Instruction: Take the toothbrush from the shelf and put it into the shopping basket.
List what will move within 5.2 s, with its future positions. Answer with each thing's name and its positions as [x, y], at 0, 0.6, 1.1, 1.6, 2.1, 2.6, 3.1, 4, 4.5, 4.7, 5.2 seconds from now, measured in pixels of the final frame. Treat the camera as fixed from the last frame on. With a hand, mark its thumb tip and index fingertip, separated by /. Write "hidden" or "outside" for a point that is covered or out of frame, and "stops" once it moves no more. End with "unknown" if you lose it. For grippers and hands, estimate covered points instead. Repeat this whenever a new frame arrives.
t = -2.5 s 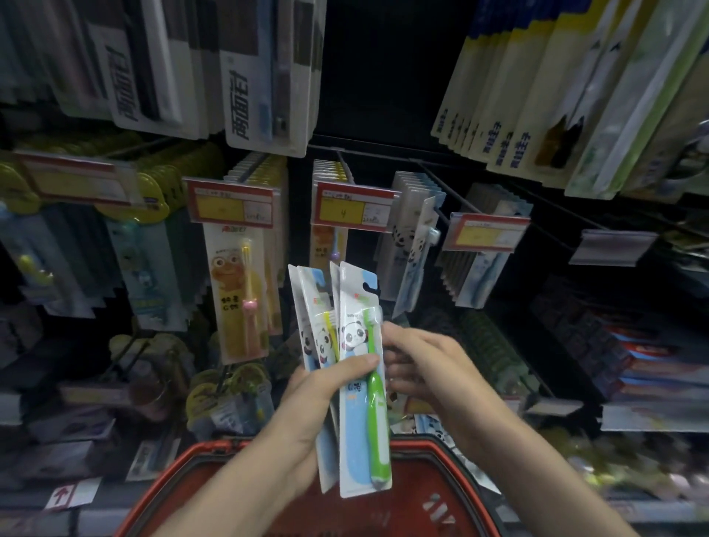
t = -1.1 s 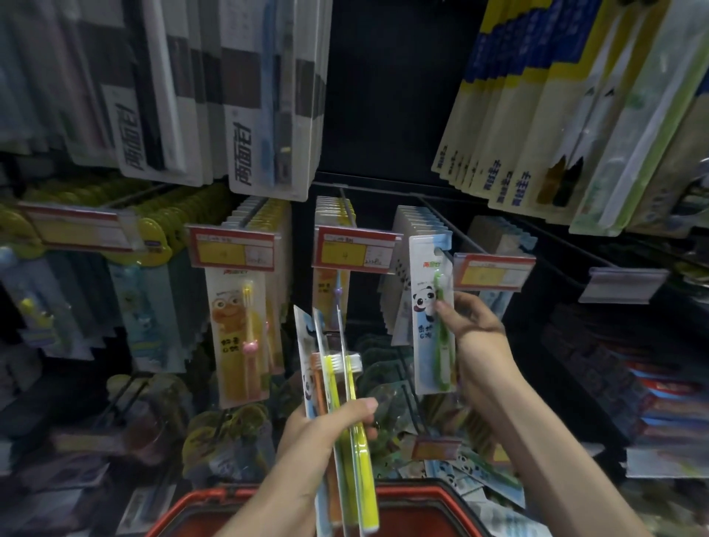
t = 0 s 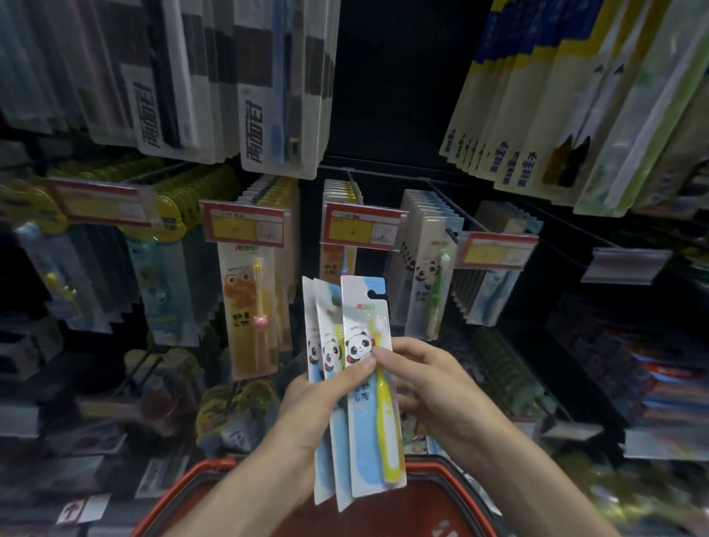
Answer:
yellow toothbrush in panda pack: [372, 383] [441, 303] [436, 286] [436, 286] [436, 286] hidden hidden hidden hidden hidden hidden
yellow toothbrush in panda pack: [335, 382] [346, 400] [355, 419] [365, 399] [398, 341] [434, 310] [443, 303] [440, 283] hidden hidden hidden
orange toothbrush in panda pack: [315, 376] [313, 386] [325, 409] [326, 392] [323, 378] [332, 393] [340, 385] [386, 337] [435, 315] [434, 314] [435, 308]
left hand: [378, 367]/[375, 366] [367, 354]/[370, 368] [363, 398]/[373, 404] [359, 372]/[376, 393] [360, 349]/[359, 355] [367, 364]/[367, 369] [355, 354]/[358, 354] [375, 362]/[378, 361] [367, 370]/[375, 374] [367, 372]/[376, 378] [359, 381]/[368, 389]
right hand: [374, 350]/[365, 353] [451, 289]/[443, 288] [446, 309]/[457, 298] [373, 360]/[367, 371] [408, 329]/[406, 321] [445, 300]/[446, 296] [451, 302]/[454, 297] [405, 317]/[392, 317] [457, 295]/[448, 294] [460, 293]/[450, 294] [459, 332]/[459, 324]

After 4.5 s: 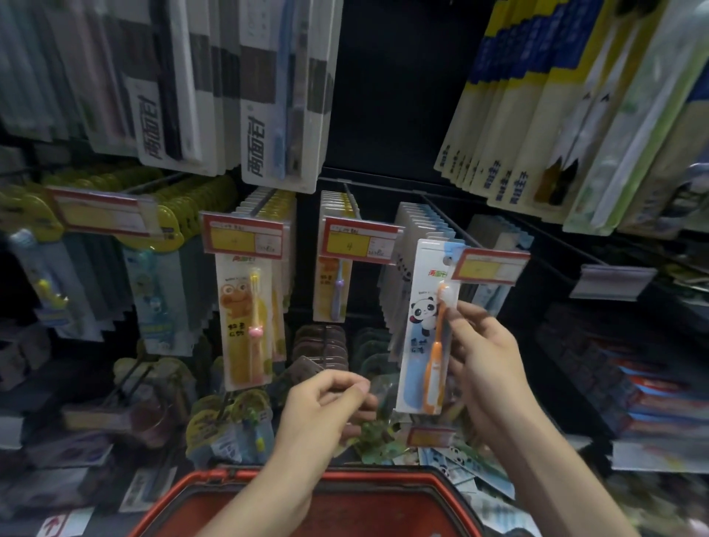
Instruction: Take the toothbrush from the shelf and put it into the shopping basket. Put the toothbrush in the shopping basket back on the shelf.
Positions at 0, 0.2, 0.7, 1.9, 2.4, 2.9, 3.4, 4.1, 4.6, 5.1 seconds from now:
left hand: [362, 381]/[369, 385] [361, 384]/[371, 390] [354, 393]/[362, 401] outside outside outside outside outside outside outside
right hand: [450, 308]/[442, 307] [454, 306]/[444, 307] [452, 344]/[452, 337] outside outside outside outside outside outside outside/[348, 442]

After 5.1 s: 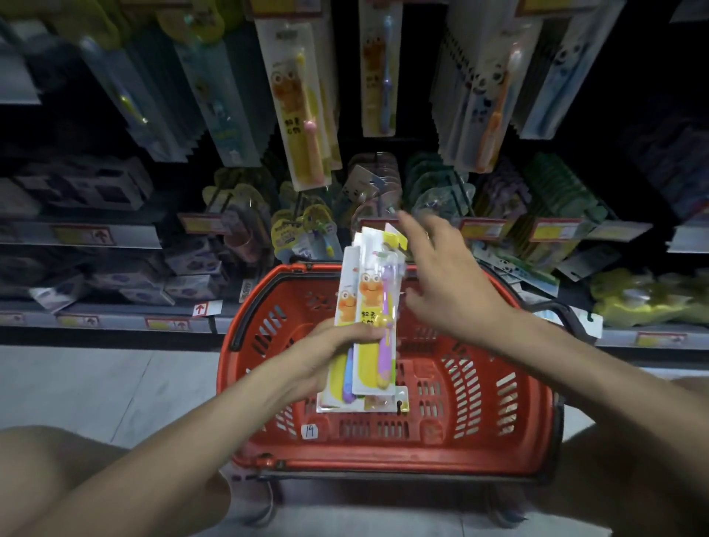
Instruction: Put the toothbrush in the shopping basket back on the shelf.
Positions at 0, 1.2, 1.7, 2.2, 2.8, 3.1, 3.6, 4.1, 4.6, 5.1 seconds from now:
pink toothbrush in yellow frog pack: [363, 403] [363, 403] [363, 403] [363, 403] [363, 403] [343, 393] [354, 388] [385, 319] [441, 254] [464, 200]
purple toothbrush in yellow frog pack: [379, 312] [419, 292] [390, 306] [356, 322] [301, 344] [295, 339] [304, 340] [329, 306] [375, 231] [425, 220]
pink toothbrush in yellow frog pack: hidden [337, 271] [336, 272] [314, 286] [275, 293] [268, 291] [282, 292] [300, 252] [306, 179] [347, 173]
left hand: [386, 338]/[393, 330] [377, 283]/[377, 282] [377, 285]/[390, 293] [359, 304]/[367, 307] [317, 331]/[312, 319] [306, 332]/[304, 319] [318, 335]/[315, 324] [346, 303]/[344, 290] [379, 227]/[376, 221] [425, 205]/[424, 192]
right hand: [403, 279]/[403, 216] [406, 266]/[392, 262] [380, 284]/[360, 285] [359, 293]/[353, 280] [370, 384]/[370, 371] [385, 407]/[379, 385] [384, 396]/[391, 392] [394, 318]/[398, 315] [439, 198]/[428, 208] [453, 169]/[435, 177]

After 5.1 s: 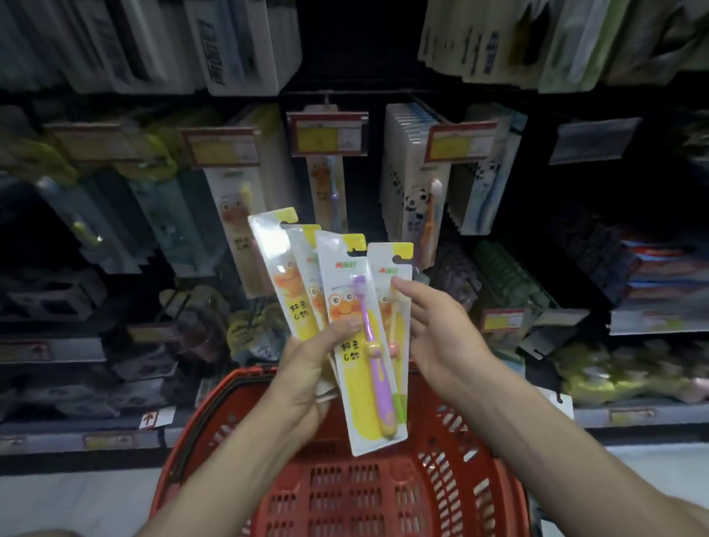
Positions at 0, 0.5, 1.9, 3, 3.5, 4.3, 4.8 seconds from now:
pink toothbrush in yellow frog pack: [392, 327] [382, 305] [324, 181] [306, 179] [306, 179] [306, 179] hidden
purple toothbrush in yellow frog pack: [361, 343] [334, 334] [266, 303] [310, 331] [357, 325] [330, 254] [314, 207]
blue toothbrush in yellow frog pack: hidden hidden hidden hidden [314, 331] [259, 327] [227, 309]
pink toothbrush in yellow frog pack: [288, 293] [259, 282] [250, 258] [267, 284] [267, 286] [226, 273] [208, 263]
left hand: [363, 323]/[365, 305] [339, 325]/[340, 304] [298, 323]/[282, 287] [332, 327]/[328, 300] [342, 331]/[339, 301] [293, 321]/[280, 311] [263, 320]/[254, 304]
right hand: [390, 283]/[377, 287] [386, 291]/[379, 296] [332, 184]/[342, 187] [319, 322]/[318, 324] [352, 297]/[350, 300] [344, 244]/[345, 236] [326, 192]/[328, 189]

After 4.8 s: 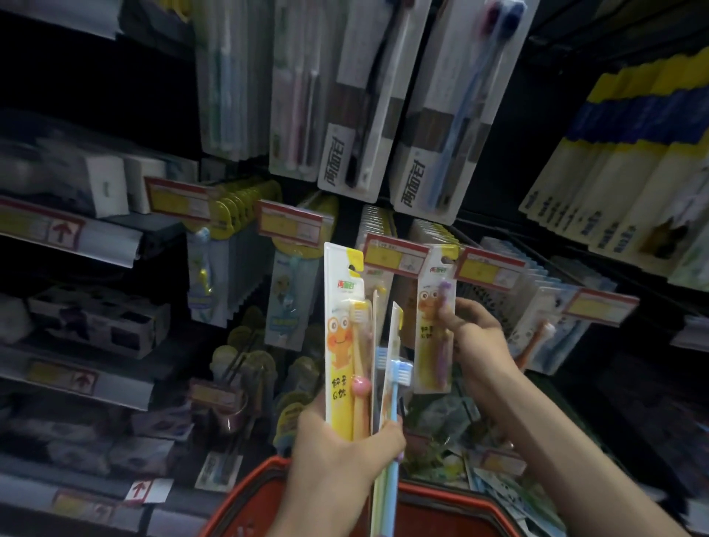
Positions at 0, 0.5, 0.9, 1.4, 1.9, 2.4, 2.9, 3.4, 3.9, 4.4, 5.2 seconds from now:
purple toothbrush in yellow frog pack: [435, 319] [436, 300] [436, 300] [436, 300] [436, 300] hidden hidden hidden hidden hidden hidden
blue toothbrush in yellow frog pack: [389, 421] [400, 414] [427, 441] [454, 462] [463, 444] [443, 328] [439, 317] [435, 301] [435, 301] [435, 301] hidden
blue toothbrush in yellow frog pack: hidden hidden hidden [425, 483] [398, 449] [380, 432] [387, 425] [401, 432] [436, 459] [463, 432] [436, 332]
pink toothbrush in yellow frog pack: [347, 354] [356, 356] [383, 373] [395, 400] [353, 385] [336, 364] [347, 361] [360, 368] [388, 397] [385, 401] [364, 393]
purple toothbrush in yellow frog pack: hidden hidden hidden hidden hidden hidden hidden hidden [409, 370] [377, 373] [325, 378]
left hand: [396, 434]/[388, 412] [419, 441]/[394, 403] [441, 456]/[427, 430] [453, 450]/[446, 425] [412, 439]/[412, 460] [405, 416]/[390, 416] [417, 405]/[400, 414] [413, 420]/[407, 416] [449, 444]/[437, 415] [391, 387]/[412, 390] [373, 386]/[379, 396]
right hand: [441, 305]/[438, 300] [431, 328]/[434, 321] [454, 411]/[434, 421] [448, 430]/[430, 433] [459, 421]/[445, 404] [444, 314]/[443, 310] [440, 309]/[440, 306] [445, 385]/[442, 369] [445, 424]/[422, 422] [462, 419]/[452, 402] [438, 323]/[440, 317]

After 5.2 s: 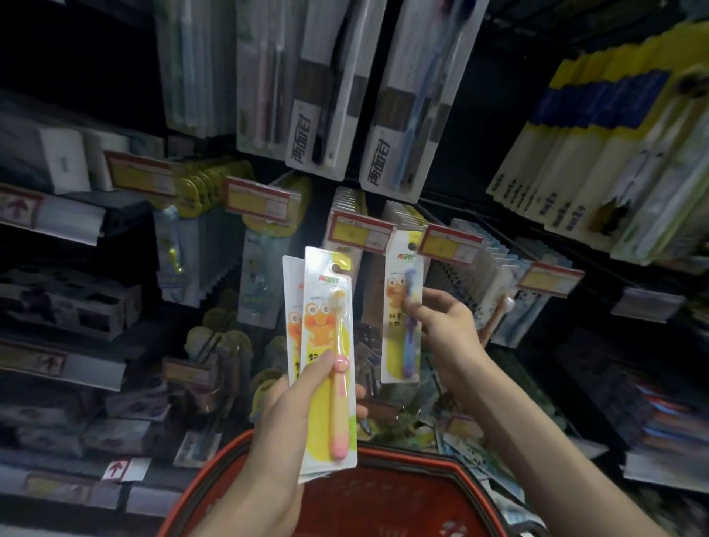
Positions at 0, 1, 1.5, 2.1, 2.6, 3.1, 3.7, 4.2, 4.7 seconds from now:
blue toothbrush in yellow frog pack: [403, 307] [405, 292] [405, 292] hidden hidden hidden hidden hidden hidden
pink toothbrush in yellow frog pack: [329, 360] [335, 358] [373, 396] [415, 335] [405, 311] [406, 305] [425, 293] stops
purple toothbrush in yellow frog pack: [294, 349] [299, 346] [338, 370] [346, 365] [345, 358] [350, 365] [393, 386] [469, 378] [490, 389]
left hand: [338, 354]/[347, 366] [357, 361]/[353, 362] [385, 393]/[390, 402] [370, 365]/[377, 384] [367, 353]/[377, 369] [363, 355]/[382, 369] [386, 371]/[406, 379] [416, 380]/[426, 356] [457, 263]/[455, 206]
right hand: [406, 299]/[408, 294] [410, 312]/[415, 303] [400, 362]/[383, 366] [416, 322]/[408, 317] [408, 298]/[406, 291] [413, 294]/[408, 291] [431, 358]/[421, 348] [472, 369]/[467, 365] [489, 369]/[487, 356]

